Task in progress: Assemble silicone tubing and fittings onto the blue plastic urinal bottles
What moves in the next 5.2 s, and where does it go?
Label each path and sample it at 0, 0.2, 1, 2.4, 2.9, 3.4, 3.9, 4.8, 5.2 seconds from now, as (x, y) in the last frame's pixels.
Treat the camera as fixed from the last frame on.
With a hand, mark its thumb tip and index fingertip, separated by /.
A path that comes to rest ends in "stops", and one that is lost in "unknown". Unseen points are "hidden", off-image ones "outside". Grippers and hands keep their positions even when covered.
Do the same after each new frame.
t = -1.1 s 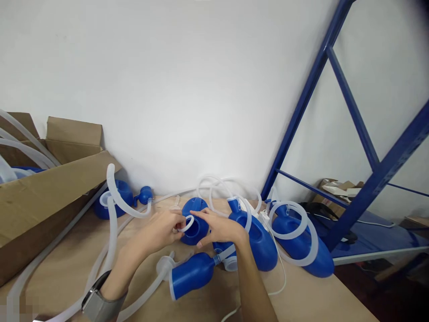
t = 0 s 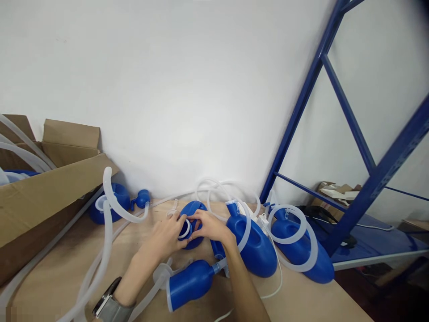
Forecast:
blue plastic urinal bottle: (193, 222) (192, 223) (208, 208) (250, 198) (262, 201) (253, 203) (252, 204) (242, 204) (243, 205)
white silicone ring: (184, 229) (179, 226) (147, 203) (194, 194) (210, 188) (205, 195) (200, 202) (189, 207) (190, 204)
translucent tube with cap fitting: (162, 276) (162, 276) (162, 276) (162, 276) (177, 248) (178, 206) (173, 202) (179, 209) (185, 207)
right hand: (187, 241)/(182, 221) (188, 233)/(181, 216) (245, 205)/(246, 177) (270, 193)/(286, 178) (298, 196)/(289, 189) (287, 194)/(274, 188) (285, 194)/(275, 186) (270, 194)/(269, 179) (272, 193)/(270, 181)

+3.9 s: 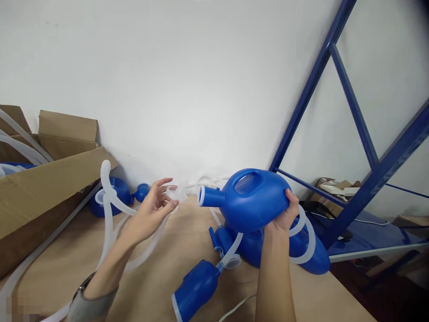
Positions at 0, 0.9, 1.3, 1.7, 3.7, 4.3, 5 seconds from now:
blue plastic urinal bottle: (253, 199) (243, 198) (244, 199) (243, 200) (232, 208) (233, 204) (237, 204)
white silicone ring: (202, 196) (190, 200) (191, 198) (190, 200) hidden hidden hidden
translucent tube with cap fitting: (176, 195) (184, 201) (186, 200) (185, 201) (181, 217) (183, 199) (178, 190)
left hand: (177, 199)/(174, 182) (188, 197)/(181, 199) (194, 208)/(188, 190) (191, 210)/(187, 185) (176, 194)/(190, 199) (175, 194)/(186, 185) (175, 192)/(180, 186)
right hand: (288, 189)/(277, 180) (272, 188)/(272, 174) (275, 188)/(272, 175) (277, 189)/(264, 180) (264, 184)/(253, 185) (265, 183)/(255, 184) unknown

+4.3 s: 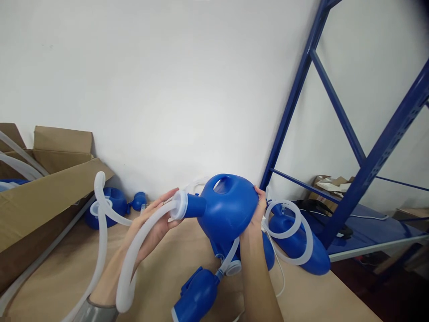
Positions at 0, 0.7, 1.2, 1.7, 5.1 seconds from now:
translucent tube with cap fitting: (176, 206) (170, 197) (168, 218) (164, 229) (183, 241)
left hand: (166, 201)/(178, 192) (167, 200)/(172, 193) (159, 196)/(177, 196) (183, 214)/(186, 216) (197, 230)/(209, 227)

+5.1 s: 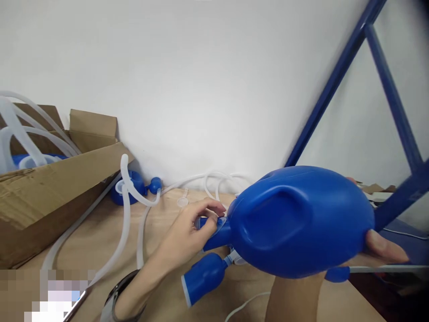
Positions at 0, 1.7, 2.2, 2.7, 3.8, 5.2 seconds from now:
blue plastic urinal bottle: hidden hidden (358, 220) (288, 194) (191, 208) (176, 198)
blue receiver cup with handle: (204, 277) (204, 277) (204, 277) (204, 277) (204, 277) (215, 210)
translucent tube with cap fitting: (200, 225) hidden (299, 158) (217, 171) (161, 192) hidden
translucent lid with strap: (182, 201) (182, 201) (182, 201) (187, 217) hidden (203, 204)
left hand: (214, 217)/(226, 216) (171, 205)/(174, 190) (189, 224)/(188, 208) (186, 220)/(185, 221) (171, 199)/(167, 185) (189, 183)/(192, 190)

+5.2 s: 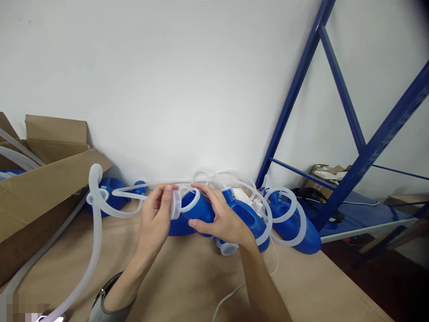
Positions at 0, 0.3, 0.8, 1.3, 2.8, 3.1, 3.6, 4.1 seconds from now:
blue receiver cup with handle: (196, 207) (192, 205) (185, 211) (182, 209) (192, 219) (193, 220) (194, 220) (196, 225)
translucent lid with strap: (175, 204) (168, 206) (172, 214) (176, 218) (177, 230) (178, 233) (180, 234) (182, 236)
left hand: (170, 184)/(175, 191) (165, 183)/(167, 192) (173, 187)/(183, 186) (180, 190)/(187, 177) (194, 223)/(197, 205) (193, 222)/(196, 204) (194, 222)/(196, 205) (196, 226)/(200, 205)
right hand: (189, 223)/(190, 186) (182, 215)/(183, 183) (180, 213)/(170, 186) (184, 212)/(171, 197) (201, 194)/(194, 192) (197, 202)/(195, 199) (203, 200)/(200, 204) (203, 201)/(202, 208)

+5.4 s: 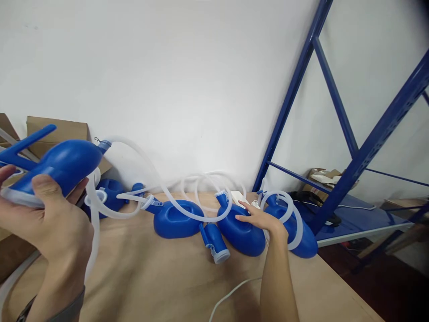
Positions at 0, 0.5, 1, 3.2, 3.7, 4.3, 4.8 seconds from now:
blue receiver cup with handle: hidden hidden (119, 176) (182, 190) stops
translucent lid with strap: hidden hidden (95, 184) (188, 196) stops
blue urinal bottle with tubing: (107, 197) (107, 197) (107, 197) (107, 197) (110, 197) (107, 228) (134, 266)
small blue receiver cup: (138, 190) (138, 190) (138, 190) (138, 190) (138, 190) (149, 203) (162, 218)

